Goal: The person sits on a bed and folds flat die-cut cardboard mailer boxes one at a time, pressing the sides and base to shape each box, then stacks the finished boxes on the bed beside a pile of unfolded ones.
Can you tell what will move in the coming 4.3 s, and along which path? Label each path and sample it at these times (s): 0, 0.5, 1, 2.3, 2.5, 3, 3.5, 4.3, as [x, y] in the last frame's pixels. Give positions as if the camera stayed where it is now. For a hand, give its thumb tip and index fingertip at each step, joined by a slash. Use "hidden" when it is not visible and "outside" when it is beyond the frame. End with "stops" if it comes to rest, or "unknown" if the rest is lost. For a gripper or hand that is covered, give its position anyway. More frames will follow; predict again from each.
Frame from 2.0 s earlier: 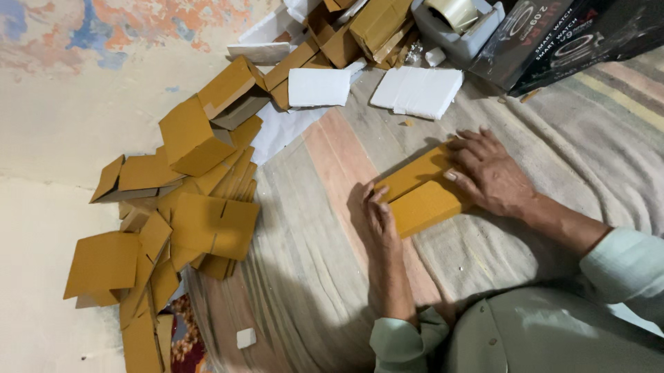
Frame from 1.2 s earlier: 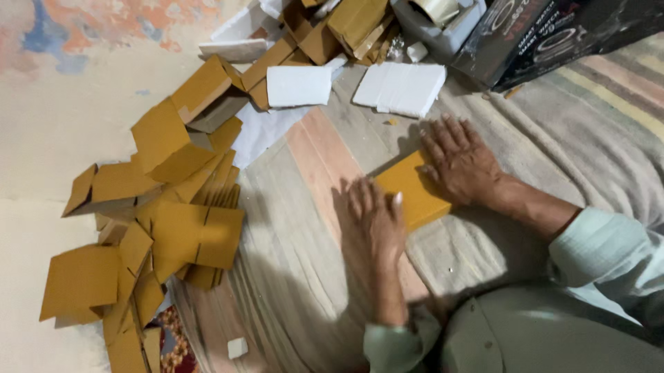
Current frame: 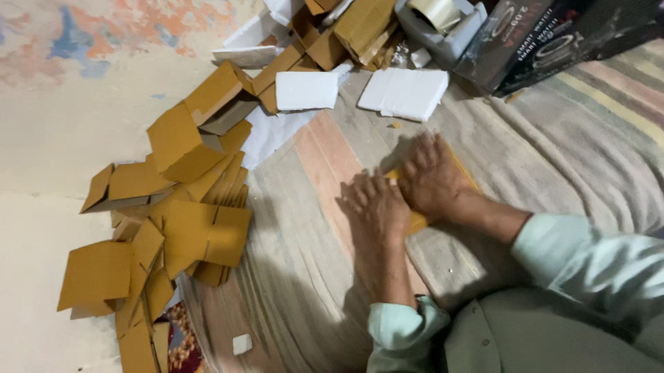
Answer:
yellow-brown cardboard box: [423, 192] [421, 198] [422, 195] [416, 183] [407, 189] [407, 188] [408, 191] [403, 196]
left hand: [391, 182]/[376, 170] [389, 182]/[385, 179] [389, 174]/[384, 176] [416, 231]/[385, 182] [403, 235]/[369, 191] [410, 228]/[374, 186] [385, 181]/[375, 165] [370, 181]/[350, 171]
right hand: [405, 189]/[410, 162] [405, 185]/[409, 169] [404, 176]/[406, 154] [409, 233]/[389, 179] [441, 214]/[412, 158] [441, 215]/[416, 158] [411, 181]/[407, 148] [397, 166]/[398, 133]

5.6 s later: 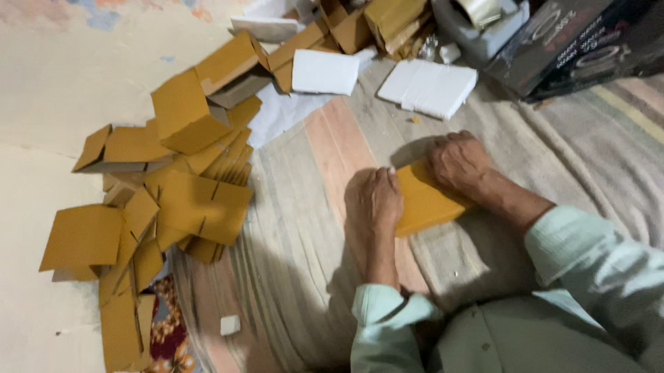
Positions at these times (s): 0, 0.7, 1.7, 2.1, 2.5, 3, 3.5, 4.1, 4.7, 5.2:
yellow-brown cardboard box: [425, 195] [428, 194] [426, 194] [427, 192] [416, 182] [415, 183] [411, 179] [366, 197] hidden hidden
yellow-brown die-cut cardboard box: [204, 207] [204, 207] [204, 207] [204, 207] [204, 207] [204, 207] [204, 207] [204, 207] [204, 207] [192, 193]
left hand: [392, 168]/[389, 173] [401, 168]/[397, 165] [402, 166]/[398, 167] [403, 169]/[397, 171] [429, 213]/[399, 173] [419, 223]/[385, 181] [391, 204]/[379, 184] [317, 233]/[331, 208] [248, 230]/[258, 219] [185, 178]/[197, 179]
right hand: [428, 160]/[432, 150] [408, 172]/[415, 165] [413, 170]/[423, 161] [417, 170]/[426, 158] [424, 199]/[419, 149] [448, 212]/[428, 151] [440, 181]/[441, 131] [388, 183]/[407, 145] [390, 240]/[377, 221] [417, 248]/[408, 219]

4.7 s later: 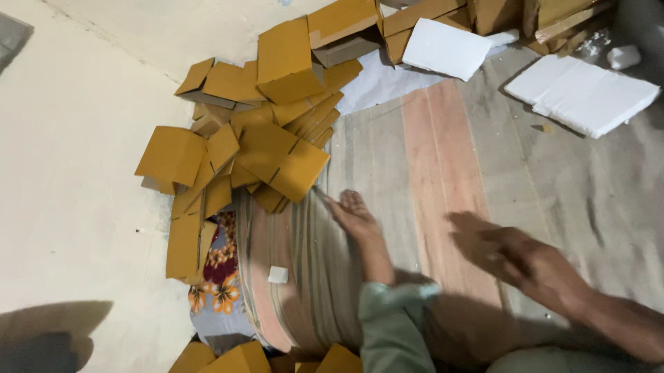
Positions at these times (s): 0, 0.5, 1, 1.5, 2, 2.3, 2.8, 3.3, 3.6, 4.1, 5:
yellow-brown die-cut cardboard box: [281, 161] [274, 144] [258, 125] [283, 145] [419, 131] [470, 132] [469, 134] [469, 134] [469, 134] [639, 142] [552, 234]
stack of flat cardboard box blanks: [306, 120] [302, 112] [294, 112] [328, 117] [496, 139] [553, 140] [550, 137] [555, 139] [590, 137] [539, 155] [563, 142]
left hand: [328, 199]/[336, 189] [280, 130]/[287, 133] [288, 104]/[291, 110] [293, 134]/[294, 133] [439, 164]/[444, 155] [489, 186]/[500, 178] [370, 140]/[378, 140] [348, 129]/[348, 130] [422, 165]/[418, 160] [514, 226]/[464, 190] [405, 244]/[414, 235]
right hand: [492, 260]/[479, 234] [503, 273]/[499, 238] [497, 259]/[489, 240] [476, 247]/[474, 221] [493, 274]/[502, 255] [586, 269]/[594, 239] [571, 266]/[579, 241] [571, 264]/[576, 242] [601, 231]/[606, 212] outside/[653, 193] [630, 252]/[616, 246]

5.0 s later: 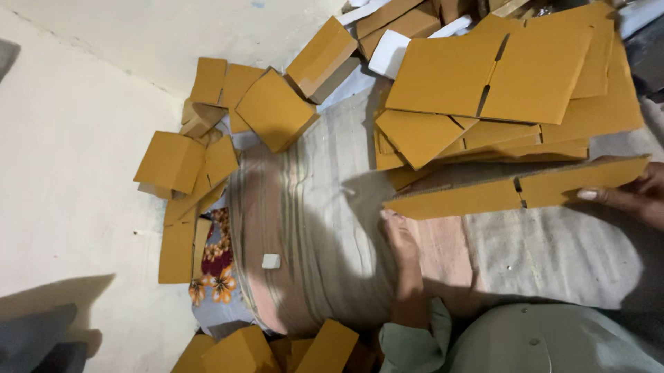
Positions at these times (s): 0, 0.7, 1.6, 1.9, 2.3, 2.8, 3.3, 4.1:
yellow-brown die-cut cardboard box: [519, 189] [504, 246] [488, 185] [486, 186] [484, 184] [473, 197] [479, 199] [493, 196]
left hand: [385, 210]/[394, 202] [382, 211]/[418, 163] [418, 227]/[422, 177] [441, 202]/[442, 195] [451, 190]/[406, 144] [445, 193]/[442, 170] [455, 196]/[427, 163] [495, 171]/[477, 149]
right hand: [586, 196]/[576, 193] [639, 223]/[640, 147] [554, 236]/[552, 167] [525, 207]/[525, 182] [538, 179]/[570, 119] [476, 192]/[490, 146] [490, 181]/[508, 130] [504, 179]/[518, 140]

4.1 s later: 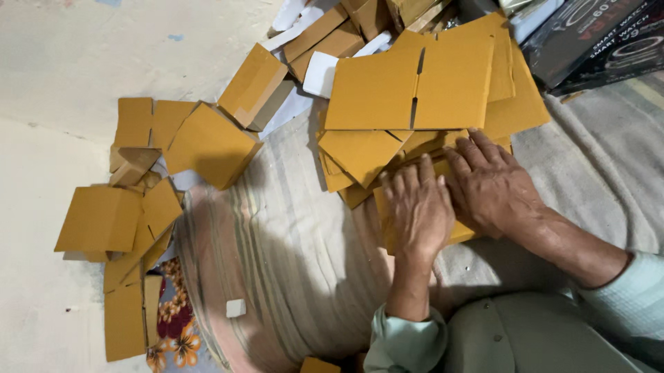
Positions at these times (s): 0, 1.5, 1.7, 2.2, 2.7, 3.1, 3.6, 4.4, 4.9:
yellow-brown die-cut cardboard box: [444, 202] [446, 183] [442, 182] [442, 184] [443, 178] [440, 181] stops
left hand: [440, 180]/[421, 161] [427, 162]/[395, 159] [405, 161]/[397, 161] [406, 151]/[395, 161] [423, 162]/[398, 147] [398, 167]/[379, 152] [405, 171]/[380, 152] [400, 191]/[380, 167] [423, 190]/[406, 162]
right hand: [450, 187]/[455, 147] [450, 155]/[477, 132] [459, 140]/[472, 133] [464, 143]/[471, 129] [442, 142]/[466, 115] [453, 142]/[460, 104] [450, 156]/[453, 119] [454, 168]/[460, 126] [438, 182]/[438, 143]

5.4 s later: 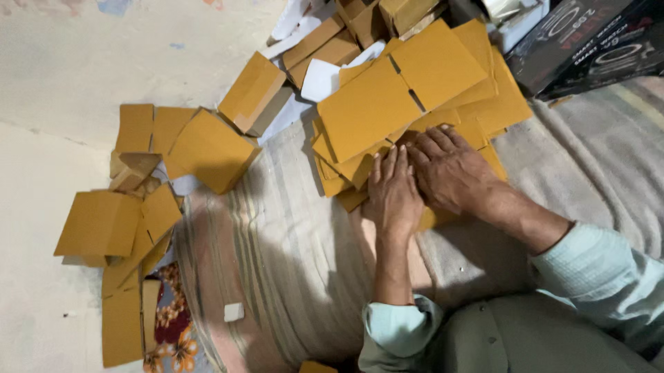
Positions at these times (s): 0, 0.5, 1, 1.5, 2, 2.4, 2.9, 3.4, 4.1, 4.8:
left hand: [410, 171]/[400, 148] [408, 157]/[402, 155] [404, 155]/[395, 164] [408, 166]/[406, 157] [407, 160]/[405, 152] [407, 159]/[406, 155] [404, 158]/[400, 159] [402, 154]/[397, 159] [395, 158]/[389, 164] [401, 155]/[395, 162]
right hand: [417, 175]/[411, 142] [416, 162]/[427, 155] [421, 147]/[441, 141] [413, 159]/[414, 148] [415, 159]/[419, 144] [423, 161]/[429, 150] [431, 141]/[447, 141] [440, 151]/[443, 138] [441, 142]/[451, 137] [432, 144]/[438, 134]

